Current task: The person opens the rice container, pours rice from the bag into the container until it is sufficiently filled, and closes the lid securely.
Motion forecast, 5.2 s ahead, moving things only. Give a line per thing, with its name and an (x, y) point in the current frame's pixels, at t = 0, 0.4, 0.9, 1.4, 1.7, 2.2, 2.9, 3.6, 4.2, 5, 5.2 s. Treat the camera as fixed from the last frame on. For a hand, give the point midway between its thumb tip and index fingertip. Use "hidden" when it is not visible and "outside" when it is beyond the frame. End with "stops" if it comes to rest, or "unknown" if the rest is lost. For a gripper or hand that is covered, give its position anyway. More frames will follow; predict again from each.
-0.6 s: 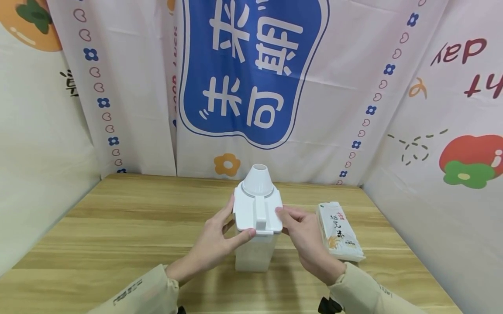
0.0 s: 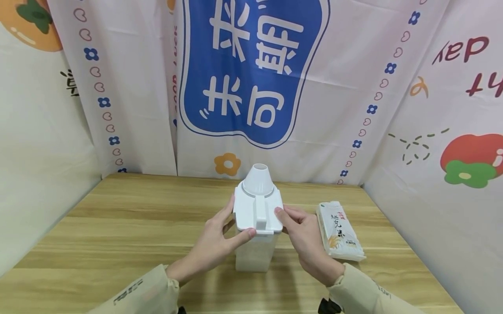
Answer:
white plastic rice container with lid: (256, 220) (257, 220) (257, 219) (257, 220) (257, 219) (257, 219) (257, 220) (256, 220) (257, 219) (258, 211) (258, 209)

